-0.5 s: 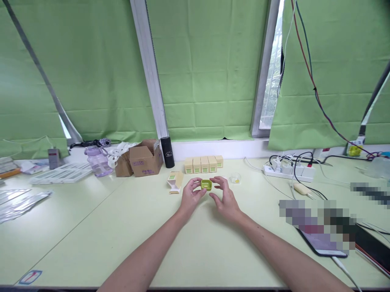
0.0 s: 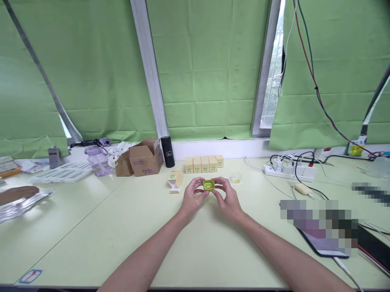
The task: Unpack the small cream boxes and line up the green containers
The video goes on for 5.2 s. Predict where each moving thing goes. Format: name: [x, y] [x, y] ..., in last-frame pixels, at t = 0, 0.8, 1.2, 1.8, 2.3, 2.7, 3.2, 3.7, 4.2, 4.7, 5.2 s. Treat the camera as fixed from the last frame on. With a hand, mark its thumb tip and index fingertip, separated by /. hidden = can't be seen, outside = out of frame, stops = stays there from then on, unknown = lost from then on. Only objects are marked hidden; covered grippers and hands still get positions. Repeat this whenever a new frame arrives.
left hand: [210, 190]/[205, 182] [206, 184]/[206, 187] [205, 183]/[208, 192] [208, 187]/[206, 187] [206, 190]/[208, 183] [206, 189]/[208, 188] [206, 190]/[208, 191] [206, 191]/[208, 193] [207, 191]/[208, 193] [210, 193]/[208, 182] [210, 192]/[210, 182]

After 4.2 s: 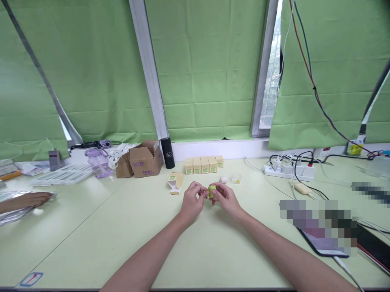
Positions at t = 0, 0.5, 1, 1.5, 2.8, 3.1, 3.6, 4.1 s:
left hand: [207, 192]/[208, 194] [210, 194]/[209, 182] [210, 193]/[210, 183] [209, 194]/[209, 182] [211, 197]/[214, 186] [210, 195]/[213, 185] stops
right hand: [212, 189]/[210, 187] [214, 191]/[215, 178] [215, 195]/[211, 181] [217, 193]/[212, 181] [219, 189]/[214, 193] stops

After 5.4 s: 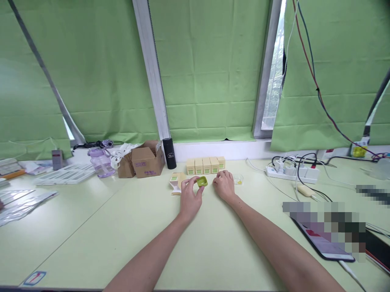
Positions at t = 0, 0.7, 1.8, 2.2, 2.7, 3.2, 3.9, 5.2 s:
small cream box: [221, 162] [221, 162] [221, 162] [221, 162] [221, 162] [221, 162] [222, 165] [217, 196]
left hand: [201, 187]/[200, 178] [200, 179]/[201, 185] [198, 183]/[200, 187] [198, 184]/[198, 183] [201, 197]/[204, 197] [202, 200]/[203, 204] [202, 198]/[204, 202] [205, 200]/[210, 188]
right hand: [217, 181]/[214, 184] [214, 202]/[212, 204] [214, 203]/[212, 205] [214, 203]/[212, 205] [216, 193]/[213, 192] [225, 166]/[221, 157] [226, 167]/[223, 160] [224, 202]/[220, 185]

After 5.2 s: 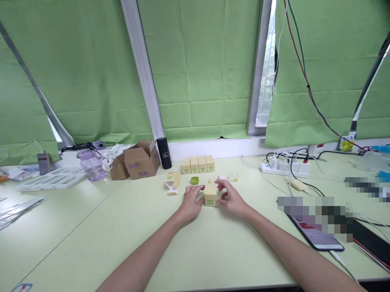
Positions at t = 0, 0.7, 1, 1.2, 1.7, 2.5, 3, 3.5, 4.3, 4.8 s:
left hand: [200, 200]/[205, 188] [200, 197]/[201, 190] [208, 200]/[202, 184] [210, 198]/[206, 187] [209, 196]/[202, 185] [205, 196]/[208, 190] [204, 196]/[210, 193] [206, 196]/[209, 191] [207, 199]/[208, 188] [209, 202]/[209, 191]
right hand: [219, 201]/[215, 184] [223, 193]/[217, 185] [223, 191]/[218, 184] [222, 190]/[218, 182] [219, 190]/[217, 183] [217, 194]/[215, 184] [216, 198]/[214, 185] [219, 196]/[216, 186] [220, 189]/[218, 184] [226, 183]/[224, 175]

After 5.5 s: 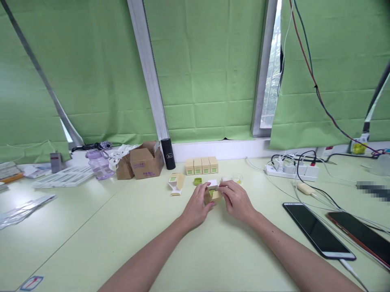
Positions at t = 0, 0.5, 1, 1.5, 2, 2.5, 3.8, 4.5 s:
small cream box: [212, 194] [211, 194] [210, 194] [212, 195] [210, 194] [207, 190] [200, 182] [201, 183]
clear container with green lid: hidden [214, 194] [212, 193] [214, 192] [216, 191] [221, 199] [222, 198] [221, 201]
left hand: [213, 203]/[211, 184] [211, 202]/[211, 185] [209, 200]/[211, 184] [209, 201]/[216, 187] [207, 199]/[212, 184] [205, 197]/[211, 183] [201, 186]/[194, 173] [197, 183]/[193, 176]
right hand: [226, 194]/[217, 192] [222, 199]/[220, 199] [222, 199]/[215, 193] [219, 193]/[217, 196] [222, 189]/[222, 192] [221, 187]/[225, 192] [221, 188]/[223, 191] [220, 193]/[219, 195]

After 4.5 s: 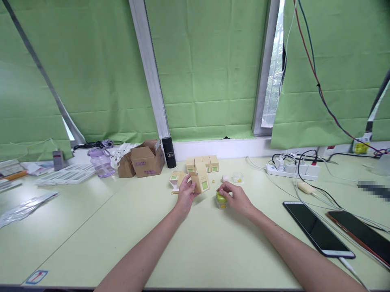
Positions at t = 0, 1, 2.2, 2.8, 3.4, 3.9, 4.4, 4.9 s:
small cream box: [201, 182] [206, 187] [216, 179] stops
left hand: [197, 181]/[193, 174] [203, 183]/[204, 176] [217, 187]/[214, 174] [214, 191]/[212, 178] [215, 193]/[211, 179] [213, 190]/[210, 180] [209, 185]/[211, 179] [217, 191]/[211, 180]
right hand: [220, 192]/[219, 194] [215, 188]/[212, 187] [221, 179]/[219, 181] [219, 183]/[217, 185] [221, 180]/[218, 186] [222, 182]/[220, 181] [221, 182]/[221, 183] [222, 182]/[216, 184]

